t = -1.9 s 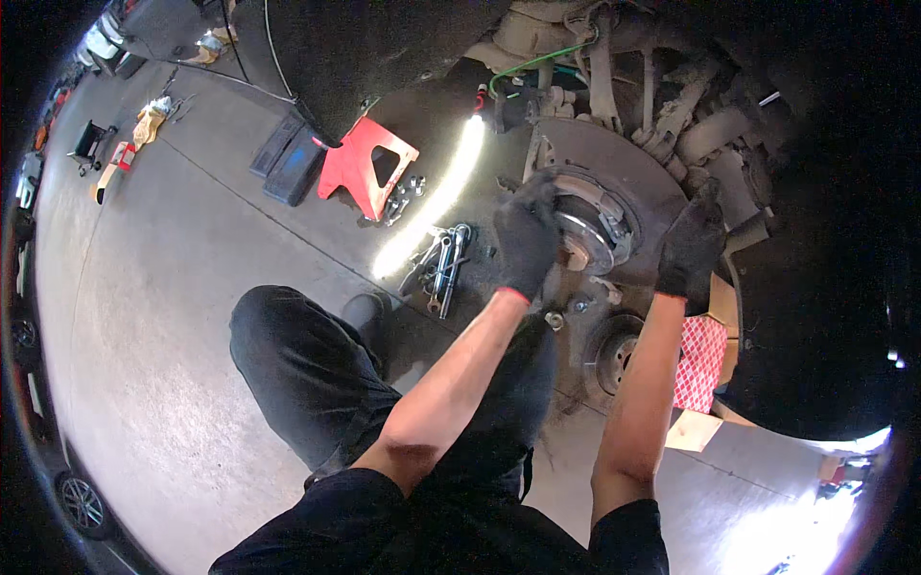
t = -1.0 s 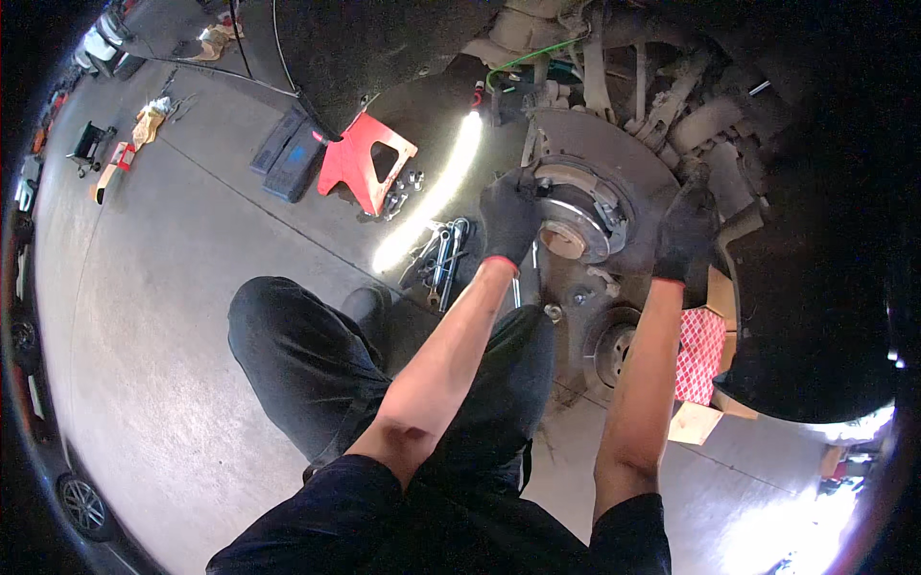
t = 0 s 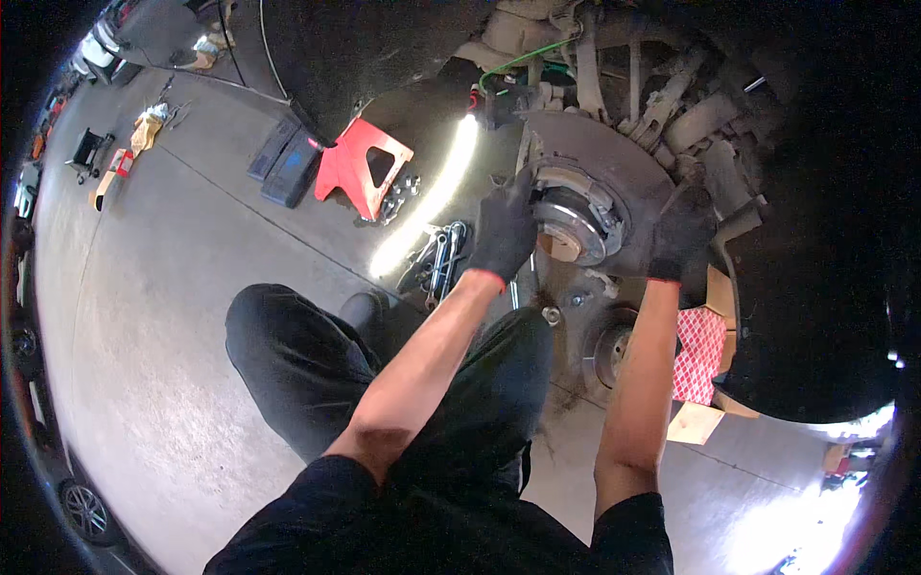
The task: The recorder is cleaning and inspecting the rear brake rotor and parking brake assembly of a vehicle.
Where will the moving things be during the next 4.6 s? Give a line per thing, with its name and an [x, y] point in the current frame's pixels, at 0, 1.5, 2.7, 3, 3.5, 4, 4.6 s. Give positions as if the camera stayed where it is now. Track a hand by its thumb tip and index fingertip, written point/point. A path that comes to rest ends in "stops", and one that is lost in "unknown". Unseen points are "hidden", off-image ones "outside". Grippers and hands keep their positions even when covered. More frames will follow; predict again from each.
left hand: [523, 207]/[533, 164] [522, 209]/[527, 193] [519, 203]/[521, 202] [526, 208]/[524, 199] [531, 202]/[528, 178] [537, 198]/[533, 184] [561, 202]/[559, 185]
right hand: [677, 187]/[693, 166] [680, 182]/[695, 172] [687, 178]/[691, 184] [673, 184]/[691, 181] [683, 186]/[697, 176] [672, 185]/[690, 179] [675, 179]/[689, 187]

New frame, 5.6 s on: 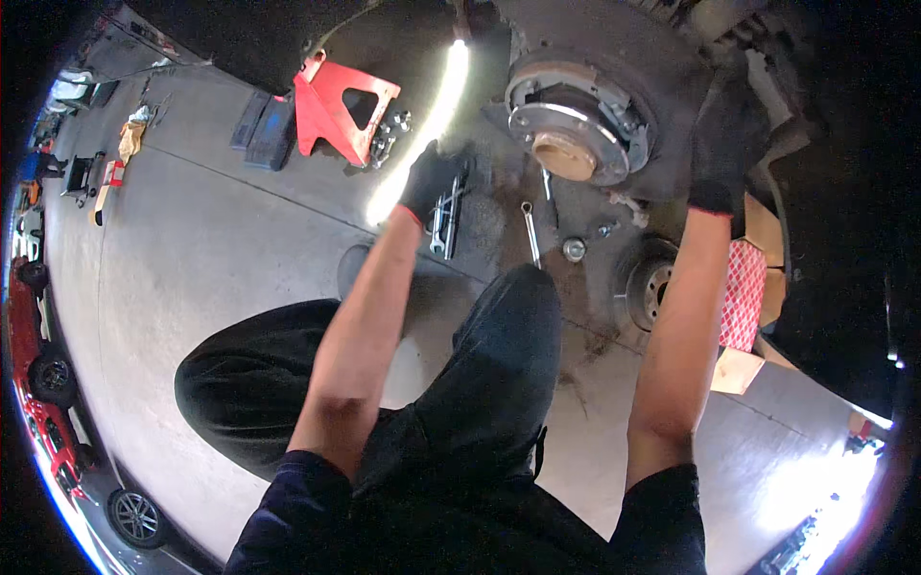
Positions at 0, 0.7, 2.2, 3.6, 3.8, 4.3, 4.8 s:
black and yellow screwdriver: hidden [428, 211] [649, 296] [627, 216] [624, 213] [677, 177] [679, 145]
left hand: [458, 153]/[455, 136] [415, 236]/[424, 217] [593, 159]/[614, 115] [536, 149]/[548, 130] [534, 164]/[550, 150] [637, 201]/[693, 190] [746, 185]/[770, 168]
right hand: [707, 70]/[727, 65] [730, 88]/[741, 73] [663, 304]/[680, 294] [589, 241]/[628, 220] [582, 236]/[619, 207] [671, 188]/[714, 171] [707, 171]/[730, 161]

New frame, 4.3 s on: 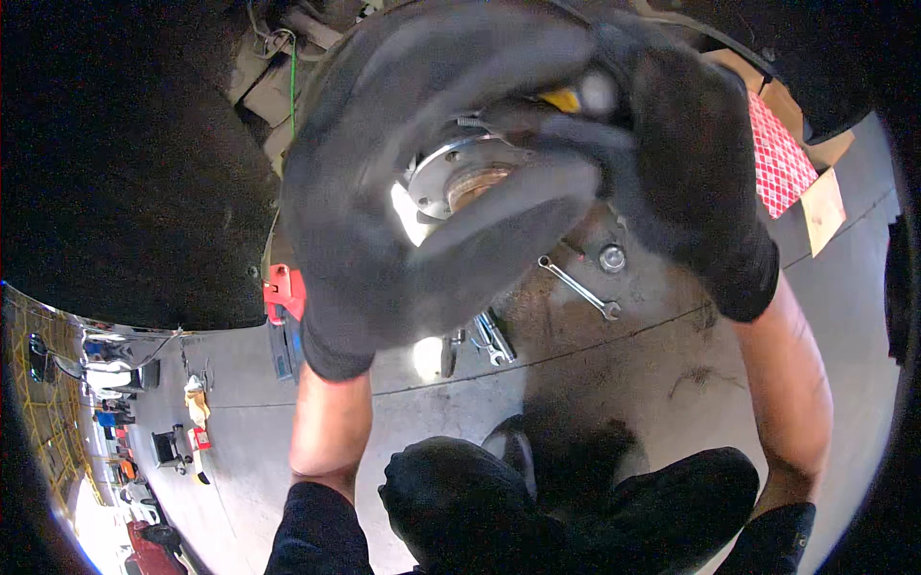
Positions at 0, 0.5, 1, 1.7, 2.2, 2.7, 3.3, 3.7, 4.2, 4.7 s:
black and yellow screwdriver: [561, 99] [533, 73] [507, 53] [603, 132] [567, 183] [550, 183] [505, 156] [475, 139] [455, 137] [461, 138]
left hand: [513, 167]/[525, 82] [581, 10]/outside outside [469, 84]/[461, 43] [465, 167]/[453, 141] [459, 167]/[454, 138] [568, 236]/[562, 164] [406, 158]/[379, 137] [370, 168]/[298, 165] [377, 185]/[305, 179]
right hand: [572, 115]/[575, 50] [574, 60]/[587, 29] [539, 107]/[545, 69] [581, 165]/[591, 111] [561, 206]/[556, 175] [550, 214]/[532, 157] [534, 224]/[536, 142] [579, 215]/[583, 189] [543, 121]/[531, 86] [499, 117]/[487, 82]

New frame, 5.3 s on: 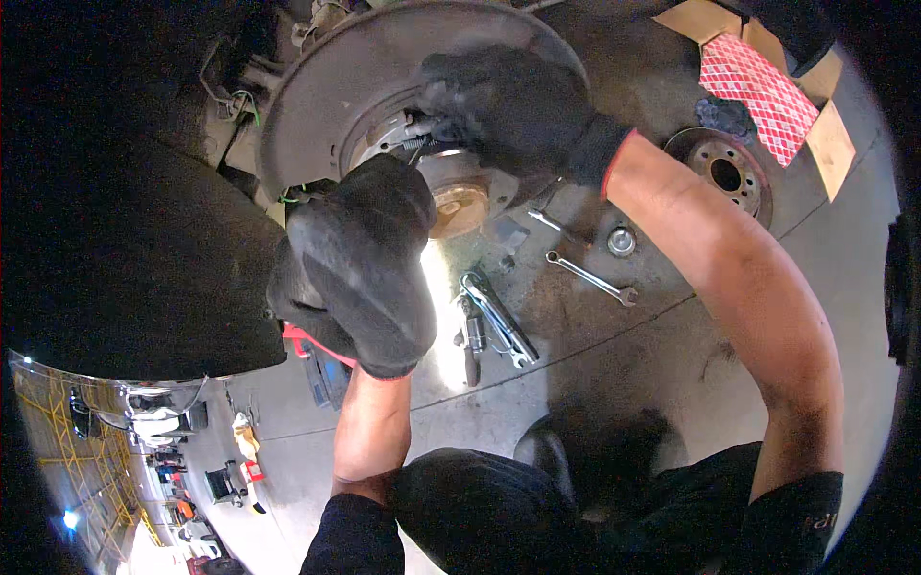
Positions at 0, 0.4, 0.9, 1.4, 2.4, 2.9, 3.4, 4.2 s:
black and yellow screwdriver: [413, 160] [416, 158] [414, 162] [412, 171] [402, 176] [410, 163] [405, 174] [396, 171]
left hand: [349, 211]/[252, 232] [333, 230]/[265, 250] [366, 251]/[335, 203] [398, 279]/[356, 228] [371, 268]/[328, 232] [347, 269]/[300, 242] [345, 246]/[302, 223] [346, 231]/[308, 217]
right hand: [440, 129]/[416, 105] [446, 127]/[437, 100] [443, 130]/[438, 99] [463, 142]/[443, 116] [457, 138]/[447, 124] [450, 117]/[457, 98] [442, 140]/[441, 130] [444, 128]/[432, 112]

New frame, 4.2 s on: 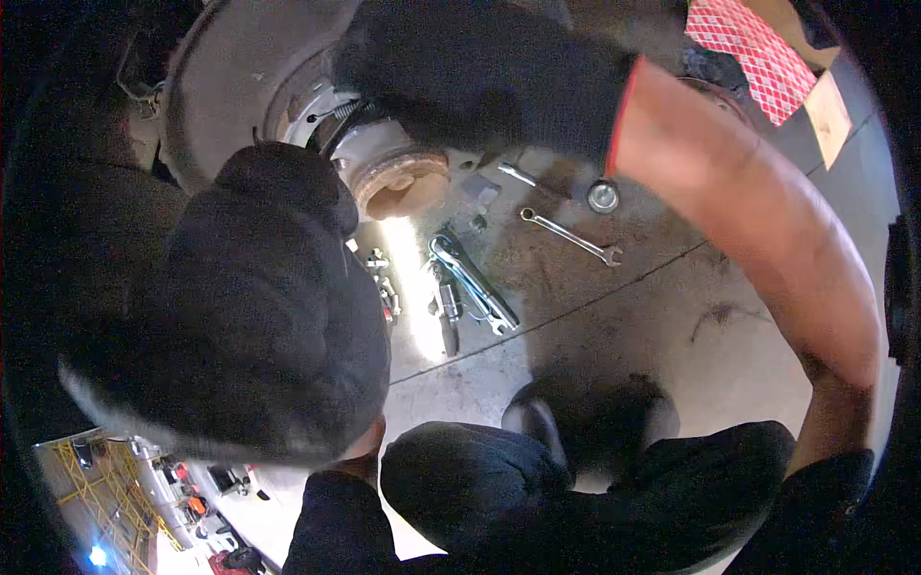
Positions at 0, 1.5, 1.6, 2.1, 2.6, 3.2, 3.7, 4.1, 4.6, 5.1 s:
black and yellow screwdriver: [328, 148] [333, 131] [333, 134] [351, 148] [354, 131] [354, 134] [349, 151] [347, 139] [331, 142] [324, 150]
metal brake star-wheel adjuster: hidden [376, 76] [368, 80] [362, 91] [368, 88] [370, 85] [372, 86] [374, 86] [381, 78] [370, 83]
left hand: [280, 228]/[225, 230] [226, 223]/[187, 237] [222, 213]/[178, 228] [284, 267]/[246, 256] [279, 278]/[234, 265] [280, 273]/[235, 261] [283, 258]/[240, 241] [278, 268]/[228, 254] [272, 271]/[220, 256] [266, 256]/[213, 242]
right hand: [386, 86]/[371, 67] [424, 65]/[416, 39] [412, 70]/[410, 49] [394, 89]/[390, 73] [407, 78]/[398, 57] [386, 87]/[379, 68] [385, 101]/[382, 82] [403, 86]/[397, 69] [457, 36]/outside [405, 82]/[382, 53]

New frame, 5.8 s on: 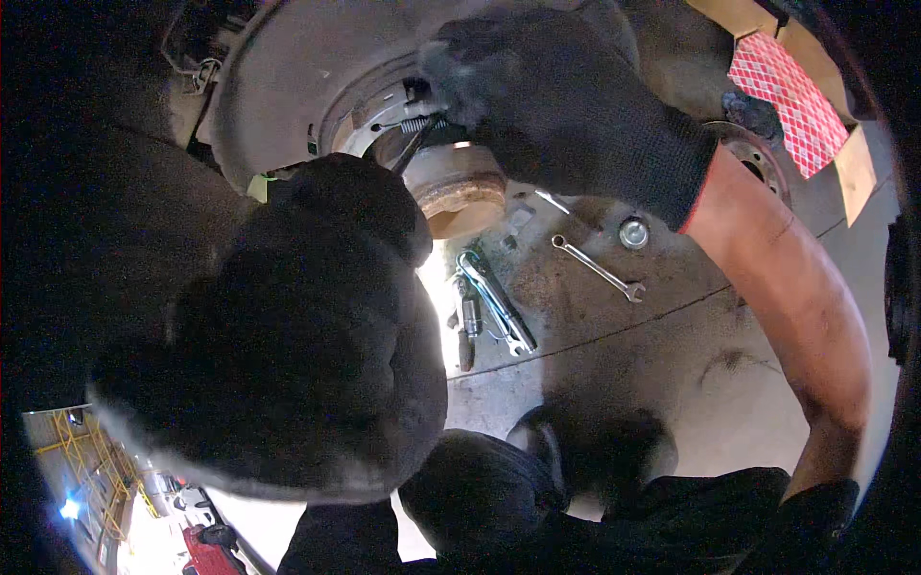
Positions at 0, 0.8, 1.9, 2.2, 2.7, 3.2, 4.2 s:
black and yellow screwdriver: [401, 162] [397, 157] [393, 155] [398, 146] hidden hidden [397, 140]
metal brake star-wheel adjuster: [430, 105] [452, 100] [444, 104] [447, 101] [439, 100] [430, 99] [450, 99]
left hand: [289, 240]/[233, 220] [279, 243]/[218, 224] [268, 219]/[206, 198] [264, 217]/[198, 196] [281, 185]/[218, 157] [295, 198]/[229, 167] [292, 245]/[243, 224]
right hand: [474, 116]/[464, 83] [515, 133]/[470, 64] [476, 96]/[454, 52] [476, 110]/[463, 67] [495, 130]/[466, 105] [529, 164]/[503, 135] [555, 101]/[551, 51]

